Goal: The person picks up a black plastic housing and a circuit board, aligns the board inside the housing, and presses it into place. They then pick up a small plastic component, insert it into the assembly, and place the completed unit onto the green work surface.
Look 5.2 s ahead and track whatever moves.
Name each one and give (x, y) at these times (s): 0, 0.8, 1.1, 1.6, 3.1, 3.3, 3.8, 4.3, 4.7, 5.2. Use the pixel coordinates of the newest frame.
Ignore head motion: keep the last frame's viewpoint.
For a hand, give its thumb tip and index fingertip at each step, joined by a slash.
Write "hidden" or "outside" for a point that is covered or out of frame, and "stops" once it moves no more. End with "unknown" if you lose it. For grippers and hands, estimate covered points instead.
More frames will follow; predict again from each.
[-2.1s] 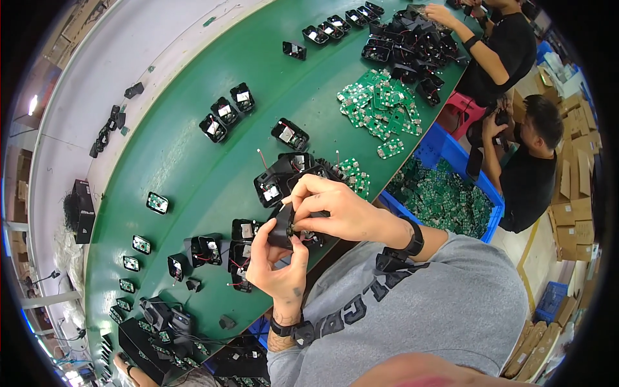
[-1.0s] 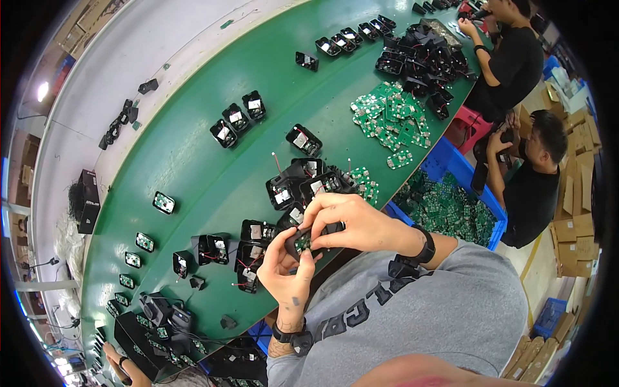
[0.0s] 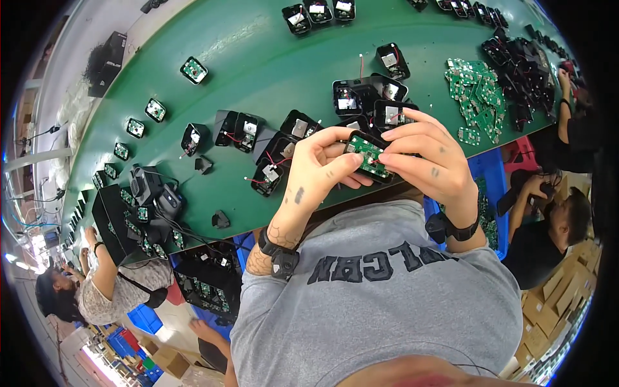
black plastic housing with green circuit board: (369, 157) (354, 141) (358, 147) (359, 139) (202, 39) stops
black plastic housing: (296, 19) (296, 19) (296, 19) (296, 19) (296, 19) (296, 19) (288, 30) (295, 90) (349, 103) (360, 106)
green circuit board: hidden hidden hidden hidden (443, 100) (446, 105) (455, 124) (447, 97) (421, 98) (388, 115)
left hand: (356, 156)/(362, 136) (358, 163)/(335, 124) (365, 166)/(333, 134) (365, 160)/(332, 130) (277, 15)/(278, 21) (281, 21)/(278, 25) (284, 31)/(278, 18) (290, 93)/(284, 57) (356, 101)/(340, 60) (368, 108)/(353, 65)
right hand: (394, 166)/(390, 158) (373, 149)/(378, 141) (370, 156)/(376, 147) (377, 152)/(379, 140) (450, 114)/(454, 111) (451, 117)/(457, 107) (451, 124)/(456, 117) (457, 102)/(462, 84) (428, 97)/(415, 66) (399, 109)/(386, 80)

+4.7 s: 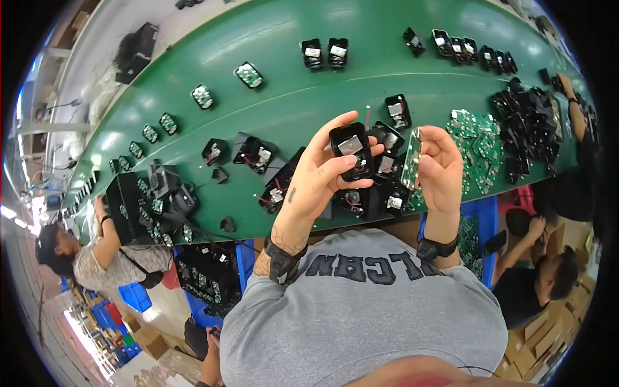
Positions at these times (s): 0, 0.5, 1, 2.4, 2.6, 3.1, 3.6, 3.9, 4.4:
black plastic housing: (351, 152) (352, 150) (349, 147) (355, 177) (354, 174) (356, 183) (344, 150) (337, 142) (342, 146)
green circuit board: (412, 159) (381, 169) (369, 171) (364, 183) (364, 180) (367, 187) (368, 164) (366, 155) (359, 145)
left hand: (353, 159)/(349, 114) (364, 163)/(360, 119) (363, 165)/(358, 120) (368, 191)/(372, 144) (368, 188)/(369, 143) (364, 192)/(373, 152) (344, 148)/(358, 132) (336, 146)/(354, 118) (350, 165)/(340, 117)
right hand: (417, 160)/(414, 127) (390, 166)/(386, 137) (381, 170)/(376, 141) (380, 184)/(372, 170) (377, 182)/(376, 171) (383, 189)/(374, 174) (385, 180)/(384, 165) (378, 173)/(386, 158) (373, 176)/(372, 161)

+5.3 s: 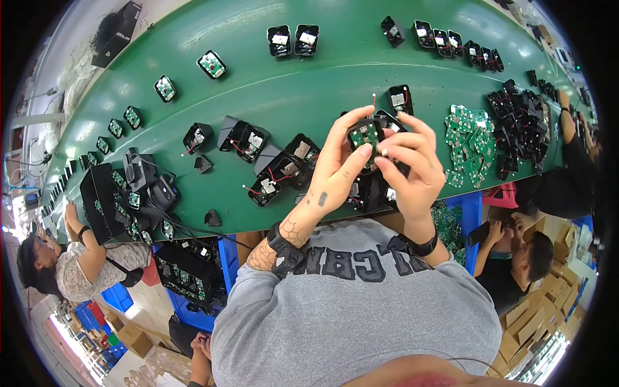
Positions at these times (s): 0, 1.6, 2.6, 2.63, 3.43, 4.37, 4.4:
black plastic housing: (365, 141) (363, 145) (368, 155) (370, 152) (371, 169) (358, 141) (361, 140)
green circuit board: (365, 138) hidden hidden hidden (383, 161) (363, 142) (364, 141)
left hand: (370, 147)/(367, 108) (370, 159)/(358, 127) (379, 169)/(364, 131) (383, 168)/(368, 130) (371, 152)/(377, 151) (362, 152)/(349, 123) (361, 150)/(347, 123)
right hand: (380, 160)/(386, 145) (386, 158)/(386, 155) (385, 158)/(389, 152) (389, 157)/(393, 150) (397, 166)/(389, 155) (377, 146)/(381, 141) (376, 146)/(380, 142)

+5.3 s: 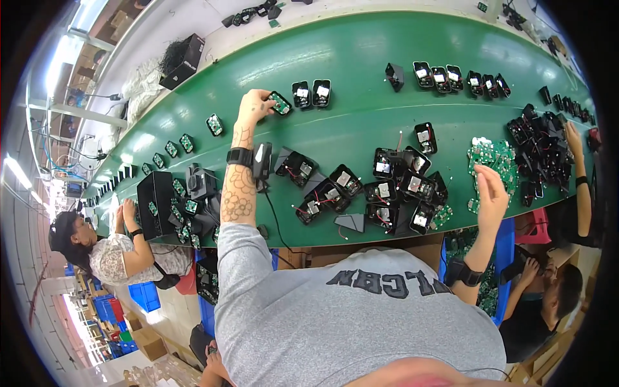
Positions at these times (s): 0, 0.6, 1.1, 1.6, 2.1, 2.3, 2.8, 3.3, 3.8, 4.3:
green circuit board: (280, 103) (281, 104) hidden hidden hidden hidden hidden (261, 98) stops
black plastic housing: (302, 95) (302, 95) (302, 95) (302, 95) (342, 161) (365, 212) (354, 206) (359, 201) (366, 203) (369, 193)
green circuit board: (442, 217) (442, 217) (442, 217) (442, 217) (442, 217) (442, 217) (442, 217) (442, 217) (457, 214) (404, 199)
left hand: (274, 102)/(274, 96) (275, 103)/(272, 95) (275, 75)/(272, 72) (297, 92)/(286, 84) (344, 170)/(343, 134) (366, 232)/(371, 191) (352, 226)/(357, 183) (357, 217)/(360, 179) (373, 224)/(361, 178) (384, 217)/(361, 170)
right hand: (479, 176)/(476, 169) (485, 176)/(483, 169) (499, 214)/(497, 205) (490, 229)/(488, 224) (405, 231)/(412, 215) (370, 226)/(368, 216) (361, 228)/(361, 222) (445, 234)/(444, 222) (455, 223)/(461, 210) (401, 213)/(415, 195)

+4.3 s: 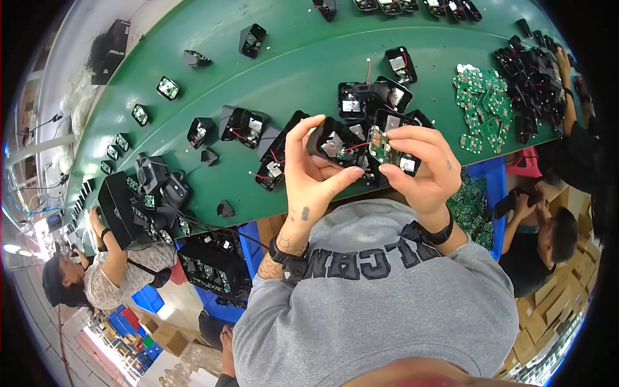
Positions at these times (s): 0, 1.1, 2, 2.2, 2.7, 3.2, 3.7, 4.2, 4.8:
black plastic housing: (335, 143) (353, 162) (360, 169) (357, 165) (356, 175) (360, 157) (366, 156) (367, 150) (342, 138)
green circuit board: (384, 148) (413, 167) (374, 176) (368, 180) (358, 178) (360, 158) (364, 154) (366, 149) (339, 138)
left hand: (360, 171)/(319, 116) (324, 166)/(362, 141) (328, 155)/(366, 150) (330, 153)/(366, 147) (346, 161)/(364, 132) (364, 171)/(343, 113) (368, 175)/(345, 114) (366, 169)/(353, 112) (361, 158)/(332, 105)
right hand: (381, 164)/(397, 140) (420, 185)/(432, 155) (388, 192)/(390, 161) (382, 193)/(383, 166) (381, 188)/(366, 180) (373, 161)/(361, 128) (369, 155)/(358, 126) (367, 145)/(363, 120) (366, 162)/(361, 160)

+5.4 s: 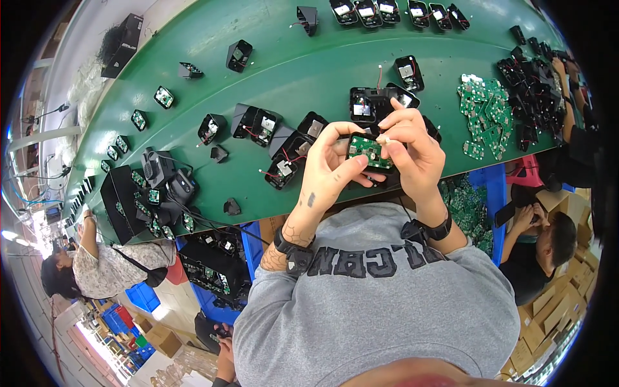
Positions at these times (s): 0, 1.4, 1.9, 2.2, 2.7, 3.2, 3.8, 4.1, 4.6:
black plastic housing: (370, 153) (350, 142) (353, 144) (355, 144) (358, 143) (360, 143) (364, 145) (367, 143) (370, 152)
green circuit board: (370, 152) (359, 142) (368, 149) (367, 148) (371, 146) hidden hidden hidden hidden
left hand: (366, 156)/(362, 130) (358, 151)/(339, 123) (361, 155)/(346, 127) (366, 159)/(351, 127) (374, 169)/(356, 128) (378, 172)/(359, 128) (380, 174)/(362, 131) (383, 175)/(367, 133) (382, 183)/(369, 139)
right hand: (391, 141)/(385, 142) (377, 154)/(379, 151) (377, 154)/(383, 152) (378, 152)/(385, 152) (381, 148)/(389, 150) (385, 148)/(391, 150) (385, 148)/(394, 152) (386, 148)/(395, 150) (384, 157)/(390, 145)

